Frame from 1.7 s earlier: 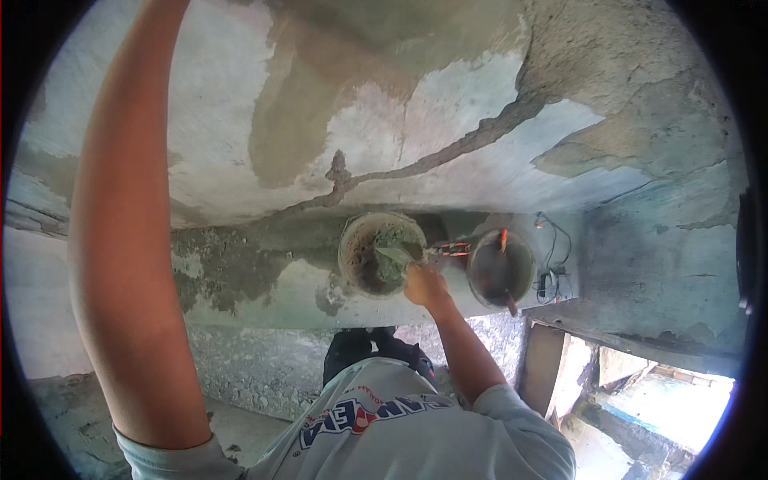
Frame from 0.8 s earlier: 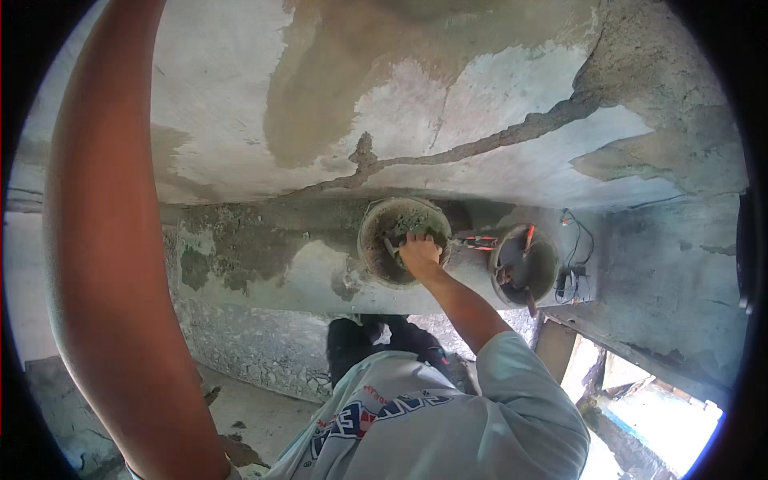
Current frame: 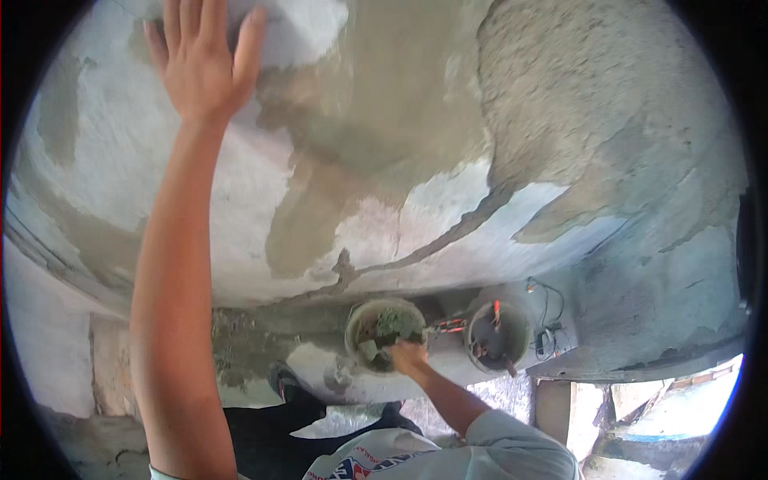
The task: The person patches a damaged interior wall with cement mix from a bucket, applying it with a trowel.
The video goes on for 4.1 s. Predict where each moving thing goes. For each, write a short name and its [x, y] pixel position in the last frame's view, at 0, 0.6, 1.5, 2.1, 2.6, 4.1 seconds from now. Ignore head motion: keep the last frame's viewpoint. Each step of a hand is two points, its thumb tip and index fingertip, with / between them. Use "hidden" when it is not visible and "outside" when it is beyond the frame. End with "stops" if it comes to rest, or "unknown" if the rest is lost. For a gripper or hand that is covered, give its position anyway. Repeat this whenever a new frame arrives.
pointed metal trowel: [373, 349] [424, 265] [490, 24] [459, 1] outside outside
left hand: [245, 11]/outside [263, 188]/[214, 167] [285, 200]/[221, 172] [288, 200]/[224, 173] [292, 192]/[223, 169] [291, 181]/[218, 161]
right hand: [390, 358]/[385, 352] [426, 314]/[434, 298] [524, 67]/[539, 71] [497, 17]/[512, 32] outside/[497, 14] outside/[488, 11]

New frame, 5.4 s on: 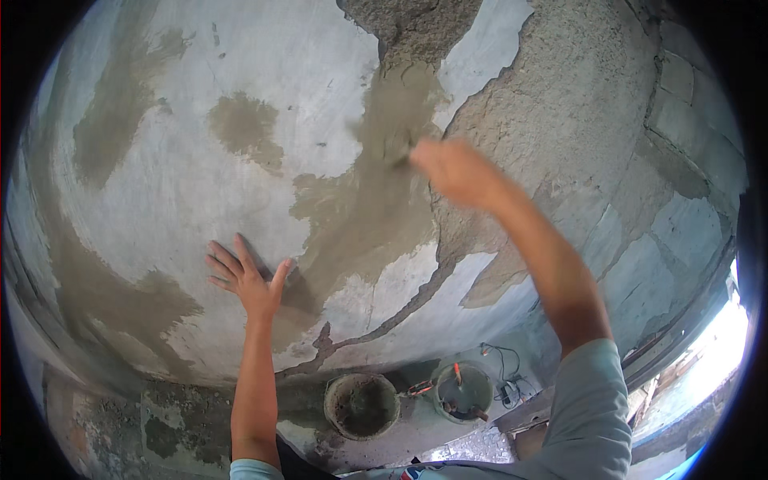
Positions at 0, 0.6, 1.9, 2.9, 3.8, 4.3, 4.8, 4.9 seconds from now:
pointed metal trowel: [390, 146] [421, 72] [389, 117] [379, 161] [378, 146] [387, 157] [376, 191] [375, 204]
right hand: [419, 160]/[418, 162] [452, 88]/[460, 111] [417, 125]/[423, 136] [410, 155]/[427, 163] [408, 139]/[427, 148] [417, 156]/[427, 161] [404, 197]/[416, 194] [402, 209]/[417, 203]

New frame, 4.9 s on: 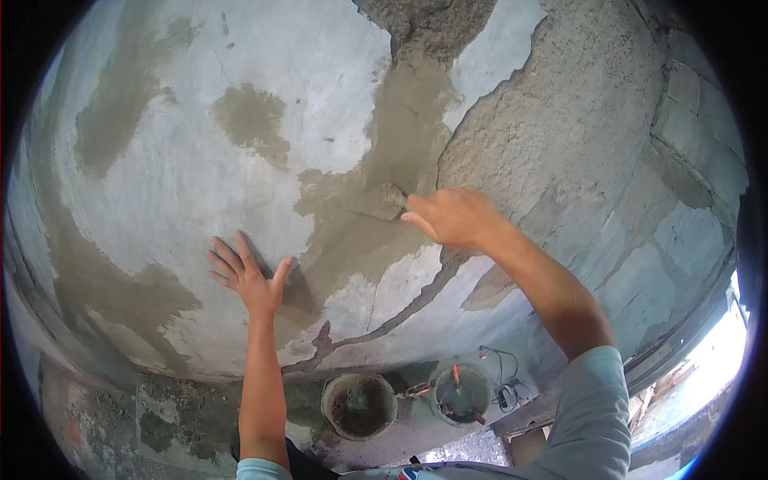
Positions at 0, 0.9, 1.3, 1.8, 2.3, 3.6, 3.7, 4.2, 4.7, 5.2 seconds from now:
pointed metal trowel: [384, 203] [419, 96] [408, 117] [387, 302] [370, 405] [363, 396] [377, 370] [451, 94] [467, 108] [472, 105]
right hand: [411, 209]/[426, 204] [437, 124]/[442, 129] [431, 137]/[434, 143] [413, 315]/[423, 309] [387, 409]/[384, 404] [388, 404]/[381, 405] [400, 384]/[391, 382] [462, 157]/[471, 123] [476, 171]/[484, 139] [487, 160]/[492, 132]

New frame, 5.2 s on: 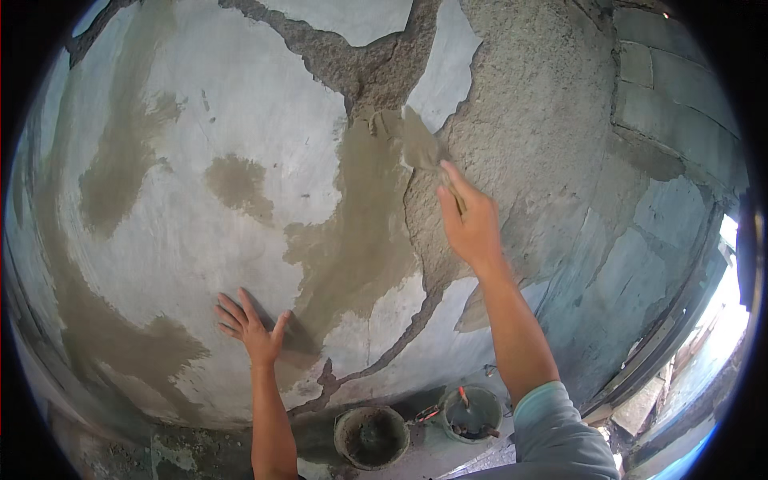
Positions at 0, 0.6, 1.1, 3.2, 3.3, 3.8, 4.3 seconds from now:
pointed metal trowel: [422, 144] [426, 144] [337, 200] [379, 213] [375, 224] [371, 216] [388, 145]
right hand: [443, 190]/[445, 164] [440, 186]/[440, 168] [366, 234]/[364, 207] [421, 225]/[409, 204] [419, 241]/[405, 221] [402, 242]/[391, 223] [425, 177]/[416, 157]

